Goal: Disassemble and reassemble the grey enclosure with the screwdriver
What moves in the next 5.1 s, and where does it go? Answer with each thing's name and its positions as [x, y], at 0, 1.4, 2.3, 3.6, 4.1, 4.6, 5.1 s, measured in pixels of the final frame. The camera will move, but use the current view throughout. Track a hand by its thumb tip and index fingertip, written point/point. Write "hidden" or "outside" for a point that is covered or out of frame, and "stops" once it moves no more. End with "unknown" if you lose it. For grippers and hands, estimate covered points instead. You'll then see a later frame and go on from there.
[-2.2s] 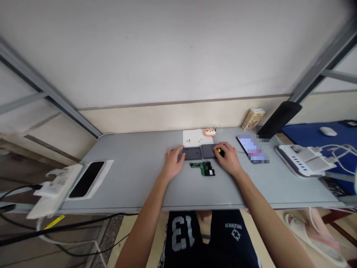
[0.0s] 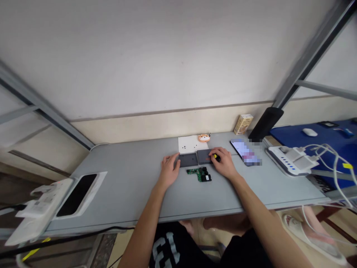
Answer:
black and yellow screwdriver: [217, 158] [217, 158] [200, 155] [198, 160] [215, 144] [207, 145] [208, 142]
green circuit board: [201, 174] [201, 174] [191, 153] [190, 159] stops
left hand: [179, 161]/[180, 154] [178, 161]/[179, 154] [175, 160]/[176, 155] [176, 159]/[178, 153] [197, 160]/[198, 148] [195, 165]/[196, 148] [195, 164]/[196, 149]
right hand: [213, 156]/[209, 156] [213, 160]/[210, 159] [195, 158]/[194, 153] [196, 165]/[191, 157] [218, 136]/[213, 142] [205, 142]/[205, 145] [213, 135]/[209, 141]

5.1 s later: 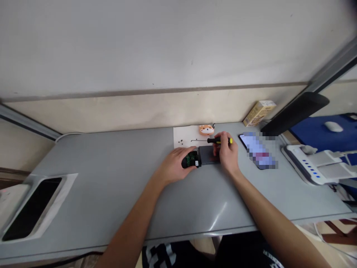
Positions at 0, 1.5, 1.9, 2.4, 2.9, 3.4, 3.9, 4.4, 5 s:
black and yellow screwdriver: [215, 141] [219, 143] [222, 142] [221, 146] [217, 149] [218, 149] [216, 149] stops
left hand: [194, 166]/[196, 148] [192, 164]/[193, 150] [193, 167]/[196, 152] [191, 156]/[190, 150] [189, 155]/[191, 155] [189, 156]/[190, 157] [189, 156]/[191, 156] [193, 164]/[194, 152] [193, 168]/[196, 153]
right hand: [224, 132]/[216, 138] [230, 133]/[221, 141] [233, 132]/[224, 141] [232, 135]/[223, 144] [225, 137]/[218, 146] [227, 135]/[222, 145] [224, 136]/[220, 146] [224, 138]/[220, 141] [215, 142]/[215, 144]

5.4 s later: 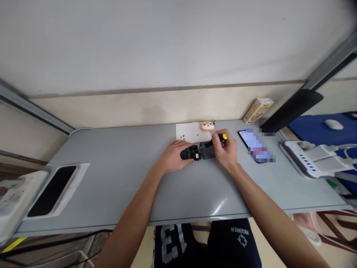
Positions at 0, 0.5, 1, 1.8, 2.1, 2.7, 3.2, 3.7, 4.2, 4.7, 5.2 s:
black and yellow screwdriver: [212, 142] [210, 142] [209, 141] [206, 131] [204, 132] [208, 134] [206, 133] [206, 132] [210, 131] [211, 133] [205, 135]
left hand: [192, 160]/[196, 146] [193, 160]/[196, 146] [193, 160]/[196, 147] [195, 159]/[193, 153] [195, 158]/[196, 153] [195, 158]/[196, 153] [195, 159]/[195, 153] [194, 159]/[195, 153] [194, 159]/[195, 153] [194, 161]/[195, 157] unknown
right hand: [213, 135]/[214, 138] [210, 137]/[211, 139] [208, 135]/[209, 139] [205, 122]/[199, 123] [210, 121]/[207, 127] [212, 123]/[213, 128] [214, 119]/[209, 126] [215, 117]/[206, 124] [218, 116]/[208, 125] [208, 123]/[209, 130] [208, 124]/[207, 129]

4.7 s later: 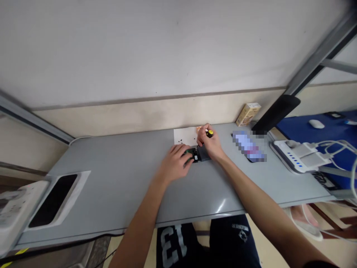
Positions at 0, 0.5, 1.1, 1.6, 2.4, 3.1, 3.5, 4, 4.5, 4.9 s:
black and yellow screwdriver: [206, 137] [201, 138] [201, 136] [200, 135] [206, 136] [201, 137] [211, 130] [208, 133] [200, 138] [199, 139]
right hand: [203, 128]/[204, 134] [203, 128]/[202, 133] [209, 122]/[199, 129] [208, 123]/[199, 129] [207, 124]/[204, 131] [203, 126]/[201, 132] [211, 121]/[209, 130] [209, 123]/[209, 131] [204, 125]/[202, 136] [202, 126]/[200, 137]

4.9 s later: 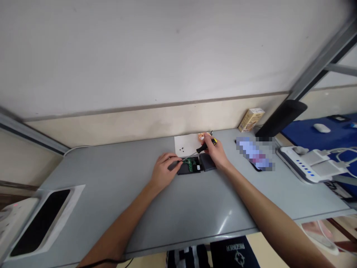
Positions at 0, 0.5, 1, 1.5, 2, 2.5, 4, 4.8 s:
black and yellow screwdriver: [202, 148] [201, 149] [200, 147] [199, 145] [198, 147] [198, 147] [189, 146] [190, 145]
right hand: [205, 134]/[203, 145] [204, 135]/[203, 146] [199, 140]/[200, 142] [201, 138]/[201, 140] [198, 140]/[199, 142] [199, 139]/[199, 142] [184, 141]/[186, 144] [186, 140]/[188, 143]

